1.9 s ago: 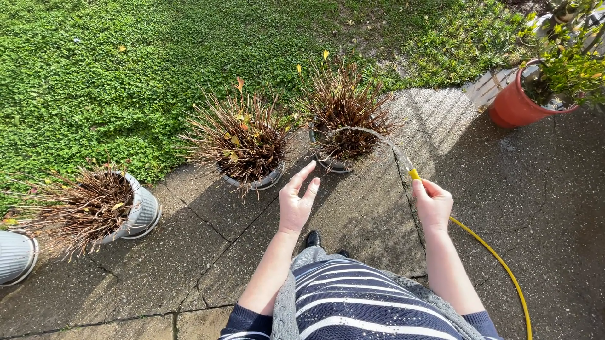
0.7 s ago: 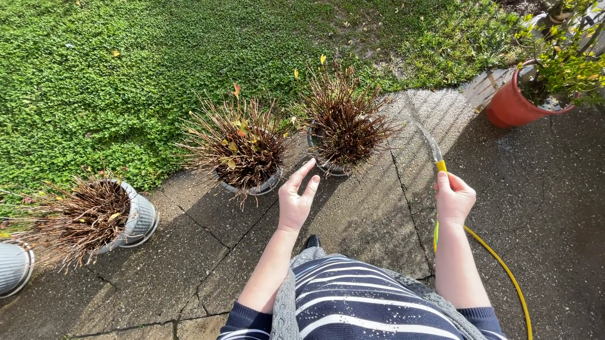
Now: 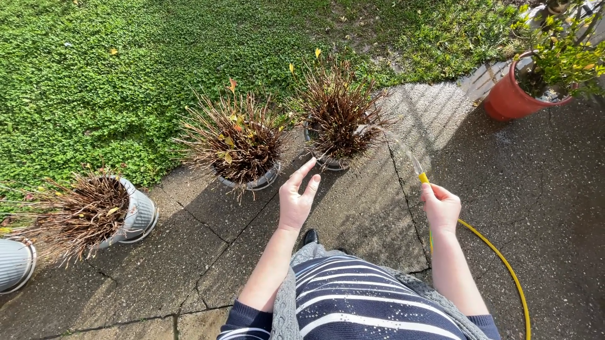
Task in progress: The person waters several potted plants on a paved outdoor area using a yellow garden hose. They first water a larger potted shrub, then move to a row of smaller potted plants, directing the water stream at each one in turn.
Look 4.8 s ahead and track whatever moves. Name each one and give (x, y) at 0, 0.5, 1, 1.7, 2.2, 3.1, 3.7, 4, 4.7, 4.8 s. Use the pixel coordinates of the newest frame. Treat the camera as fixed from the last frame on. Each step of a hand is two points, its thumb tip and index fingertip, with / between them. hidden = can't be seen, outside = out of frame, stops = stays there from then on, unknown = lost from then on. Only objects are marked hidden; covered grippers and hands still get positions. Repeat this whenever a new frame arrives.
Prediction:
yellow garden hose: (423, 178) (419, 181) (428, 185) (436, 194) (442, 177) (427, 179) (410, 169) (389, 166) (263, 169) (250, 172)
left hand: (319, 177)/(315, 159) (320, 183)/(317, 166) (318, 185)/(314, 169) (322, 186)/(318, 169) (316, 192)/(312, 175) (304, 222)/(297, 205) (281, 212)/(273, 196) (253, 200)/(246, 184) (159, 196)/(151, 181) (148, 200)/(140, 186)
right hand: (422, 184)/(424, 183) (419, 187)/(422, 186) (426, 191)/(429, 190) (435, 200)/(437, 199) (441, 183)/(442, 182) (426, 185)/(427, 183) (409, 175)/(410, 174) (387, 171)/(389, 170) (263, 176)/(266, 174) (250, 178)/(255, 176)

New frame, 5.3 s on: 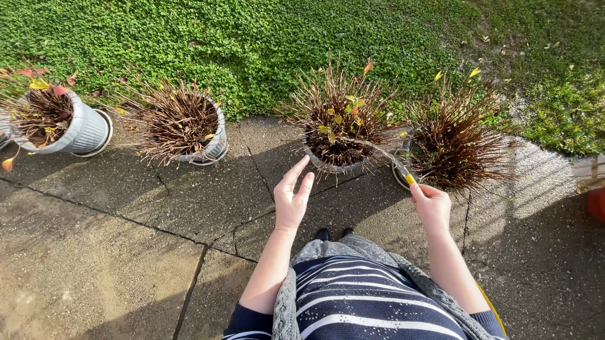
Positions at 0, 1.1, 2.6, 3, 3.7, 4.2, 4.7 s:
yellow garden hose: (410, 179) (429, 190) (430, 172) (429, 173) (425, 171) (422, 165) (431, 160)
left hand: (313, 175)/(308, 157) (335, 190)/(329, 172) (330, 186)/(323, 168) (331, 188)/(323, 170) stops
right hand: (410, 188)/(411, 187) (433, 196)/(433, 197) (431, 178)/(432, 177) (431, 179)/(430, 178) (427, 177)/(427, 176) (424, 171)/(424, 171) (434, 166)/(432, 167)

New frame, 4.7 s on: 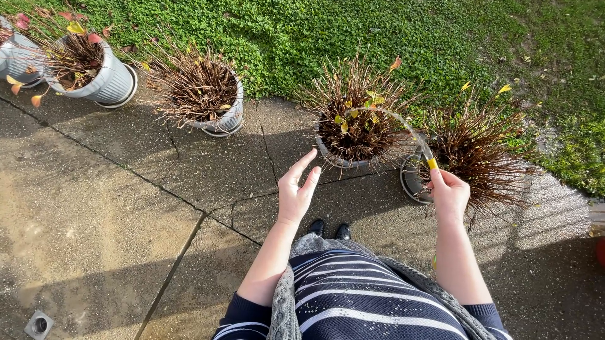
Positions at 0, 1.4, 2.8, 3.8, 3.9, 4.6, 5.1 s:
yellow garden hose: (433, 164) (438, 153) (432, 169) (419, 174) (419, 176) (402, 193) (404, 190)
left hand: (319, 169)/(316, 151) (318, 167)/(314, 149) (349, 163)/(347, 141) (336, 169)/(335, 150) (335, 170)/(333, 150) (332, 172)/(330, 152) (330, 170)/(327, 150)
right hand: (434, 170)/(432, 171) (438, 159)/(436, 159) (432, 176)/(437, 168) (417, 182)/(421, 176) (418, 185)/(422, 178) (403, 201)/(406, 195) (405, 199)/(408, 193)

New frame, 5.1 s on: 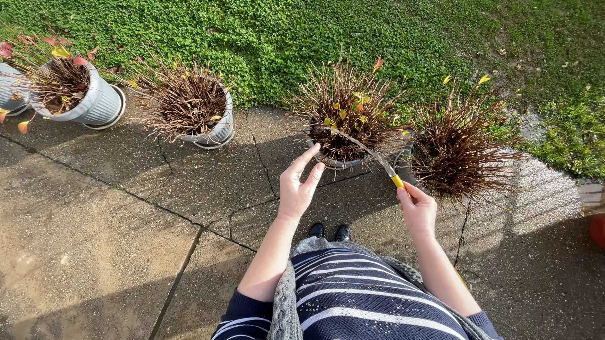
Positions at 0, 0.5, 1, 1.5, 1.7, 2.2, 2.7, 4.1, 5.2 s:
yellow garden hose: (397, 181) (409, 187) (415, 197) (419, 199) (417, 202) (419, 211) (423, 214) (422, 172) (440, 160)
left hand: (323, 165)/(319, 146) (328, 165)/(325, 146) (332, 166)/(329, 147) (337, 165)/(335, 146) (339, 165)/(337, 146) (348, 166)/(346, 147) (354, 164)/(354, 145) (341, 161)/(339, 142) (333, 162)/(330, 143)
right hand: (398, 190)/(401, 184) (408, 196)/(411, 189) (414, 205)/(418, 199) (418, 208)/(422, 202) (416, 210)/(420, 205) (418, 221)/(423, 215) (421, 223)/(426, 217) (422, 180)/(426, 175) (438, 168)/(441, 162)

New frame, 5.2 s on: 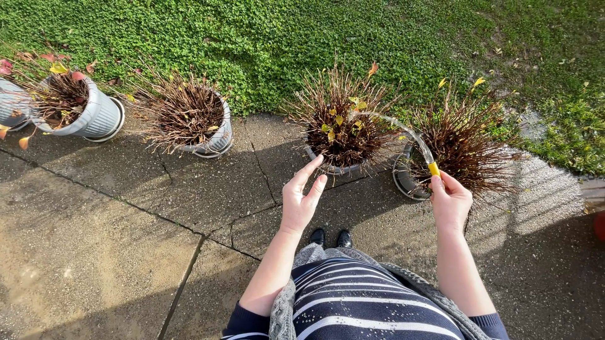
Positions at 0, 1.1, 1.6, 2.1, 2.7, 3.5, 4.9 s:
yellow garden hose: (434, 169) (431, 156) (429, 153) (436, 158) (445, 167) (446, 173) (419, 198)
left hand: (325, 177)/(321, 157) (323, 169)/(320, 149) (326, 172)/(323, 151) (327, 172)/(324, 152) (331, 172)/(329, 153) (331, 176)/(328, 157) (327, 188)/(328, 171)
right hand: (432, 177)/(435, 171) (430, 163)/(433, 156) (428, 160)/(431, 153) (435, 165)/(437, 159) (444, 174)/(447, 168) (445, 180)/(448, 175) (416, 205)/(421, 199)

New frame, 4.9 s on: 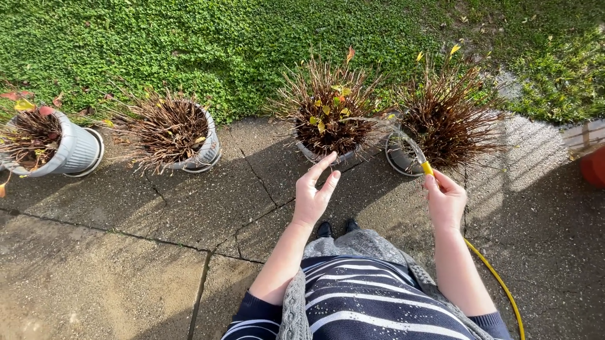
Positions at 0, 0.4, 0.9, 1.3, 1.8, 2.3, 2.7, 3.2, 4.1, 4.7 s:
yellow garden hose: (427, 168) (441, 166) (449, 173) (448, 181) (455, 185) (452, 194) (445, 197) (431, 198) (422, 197) (418, 193)
left hand: (339, 172)/(336, 155) (333, 171)/(331, 152) (350, 189)/(344, 169) (357, 203)/(352, 183) (363, 213)/(357, 194) (366, 219)/(361, 200) (361, 222)/(355, 203) (357, 224)/(351, 205) (355, 218)/(349, 199) (351, 216)/(345, 197)
right hand: (425, 176)/(429, 170) (439, 173)/(443, 167) (449, 180)/(451, 174) (449, 188)/(451, 181) (455, 193)/(456, 187) (452, 202)/(453, 196) (446, 206)/(446, 200) (435, 208)/(435, 200) (426, 206)/(426, 198) (422, 203)/(422, 193)

